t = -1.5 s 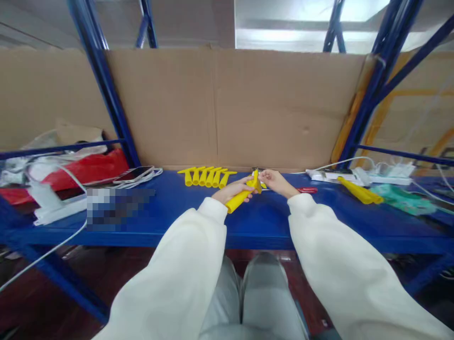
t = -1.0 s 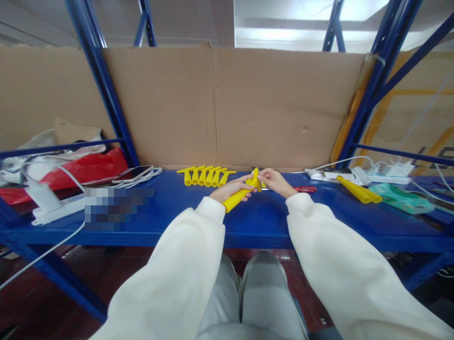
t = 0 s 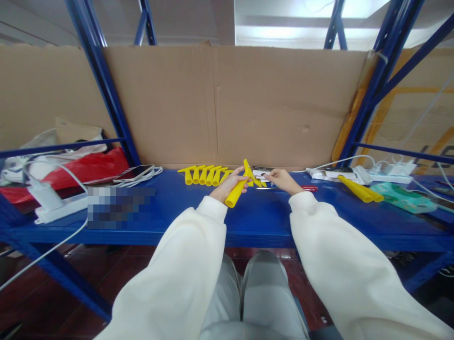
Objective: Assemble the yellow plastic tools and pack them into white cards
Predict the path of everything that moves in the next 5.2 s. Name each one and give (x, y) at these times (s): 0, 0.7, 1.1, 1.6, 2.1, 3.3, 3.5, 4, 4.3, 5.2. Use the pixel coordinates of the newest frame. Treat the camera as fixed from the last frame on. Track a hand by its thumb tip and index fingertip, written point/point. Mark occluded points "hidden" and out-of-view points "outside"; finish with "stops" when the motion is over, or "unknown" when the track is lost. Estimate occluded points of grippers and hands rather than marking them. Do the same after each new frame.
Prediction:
yellow T-shaped plastic tool: (239, 189) (232, 192) (231, 194) stops
red-handled screwdriver: (305, 189) (295, 188) (294, 189) (287, 182) (285, 182) stops
left hand: (250, 178)/(247, 166) (239, 182)/(236, 171) (242, 183)/(237, 171) (242, 186)/(238, 173) stops
right hand: (261, 173)/(269, 180) (299, 189)/(294, 186) (293, 193)/(292, 192) (283, 187)/(287, 185) (282, 186)/(285, 185) (275, 191)/(285, 186) (276, 188)/(284, 190) (277, 187)/(283, 189) stops

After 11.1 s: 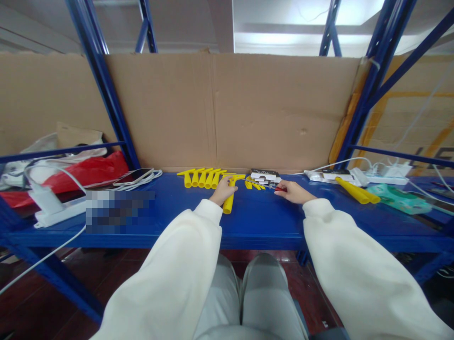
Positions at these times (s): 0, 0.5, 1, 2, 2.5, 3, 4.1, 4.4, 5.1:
yellow T-shaped plastic tool: (230, 195) (229, 193) (233, 190) (237, 187) (231, 183) (226, 178) (241, 184) (246, 187) (256, 193)
red-handled screwdriver: (278, 188) (280, 192) (283, 191) (293, 190) stops
white and black packaging card: (264, 175) (264, 175) (264, 175) (263, 166) (252, 177) (244, 179) (237, 180) (239, 177) (245, 172)
left hand: (237, 187)/(234, 175) (236, 185)/(230, 174) (235, 180)/(230, 172) (234, 177)/(230, 170) unknown
right hand: (274, 191)/(276, 192) (277, 195)/(278, 193) (283, 189)/(279, 188) (265, 168)/(273, 170) (256, 178)/(258, 178) (245, 181)/(252, 179) (247, 182)/(253, 181) (246, 179)/(255, 179) (250, 173)/(259, 175)

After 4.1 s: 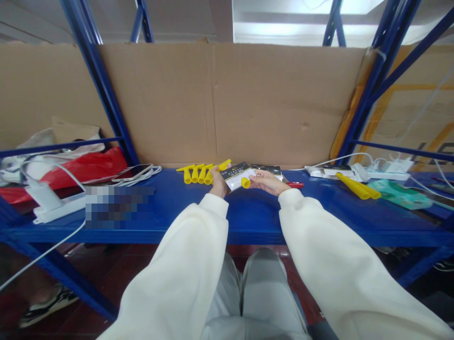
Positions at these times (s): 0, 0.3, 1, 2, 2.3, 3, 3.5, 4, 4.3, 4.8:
yellow T-shaped plastic tool: (241, 179) (247, 183) (256, 189) (263, 190) (261, 192) (262, 194) (258, 196) (259, 197) (261, 201) (256, 197)
white and black packaging card: (237, 176) (240, 172) (246, 168) (248, 170) (246, 171) (247, 172) (244, 173) (246, 173) (247, 174) (250, 173)
left hand: (220, 162)/(229, 162) (227, 164)/(226, 160) (228, 160)/(238, 164) (243, 170)/(242, 169) (242, 171)/(239, 165) (241, 172)/(238, 172) (238, 172)/(236, 173) (240, 171)/(238, 173) (242, 173)/(240, 174) (238, 168)/(234, 169)
right hand: (247, 178)/(253, 177) (247, 175)/(255, 175) (250, 169)/(259, 170) stops

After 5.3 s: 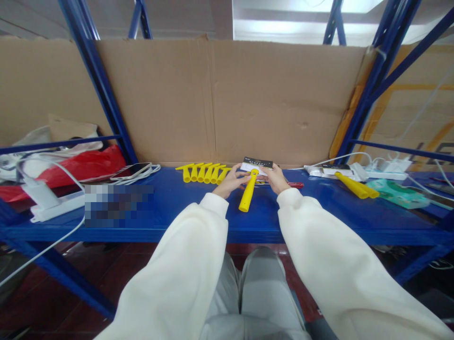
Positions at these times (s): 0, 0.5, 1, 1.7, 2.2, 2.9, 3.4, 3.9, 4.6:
yellow T-shaped plastic tool: (249, 190) (251, 190) (248, 192) (246, 188) (251, 189) (307, 166) (343, 175) (357, 184) (344, 183)
white and black packaging card: (257, 166) (258, 167) (253, 169) (243, 168) (246, 166) (297, 143) (343, 160) (332, 167) (331, 167)
left hand: (253, 177)/(244, 163) (255, 182)/(254, 169) (254, 181)/(252, 168) (247, 175)/(240, 165) (243, 168)/(245, 166) (248, 171)/(248, 162) (245, 180)/(247, 166) unknown
right hand: (255, 166)/(261, 162) (258, 167)/(267, 159) (255, 169)/(258, 164) (247, 175)/(252, 169) (243, 180)/(243, 171) (295, 162)/(290, 154) (339, 174)/(338, 167) (331, 172)/(325, 173) (281, 171)/(275, 167)

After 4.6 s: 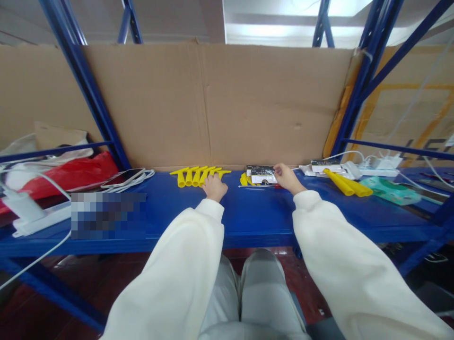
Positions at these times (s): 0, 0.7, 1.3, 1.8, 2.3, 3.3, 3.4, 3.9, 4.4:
yellow T-shaped plastic tool: (219, 176) (227, 179) (227, 181) hidden hidden (234, 169) (234, 169) (236, 170) (237, 171)
right hand: (277, 173)/(271, 168) (278, 183)/(275, 185) (279, 184)/(277, 185) (283, 180)/(283, 183) (283, 180)/(281, 183) (274, 182)/(266, 182) (273, 182)/(265, 181) (266, 176)/(259, 173) (263, 178)/(260, 170)

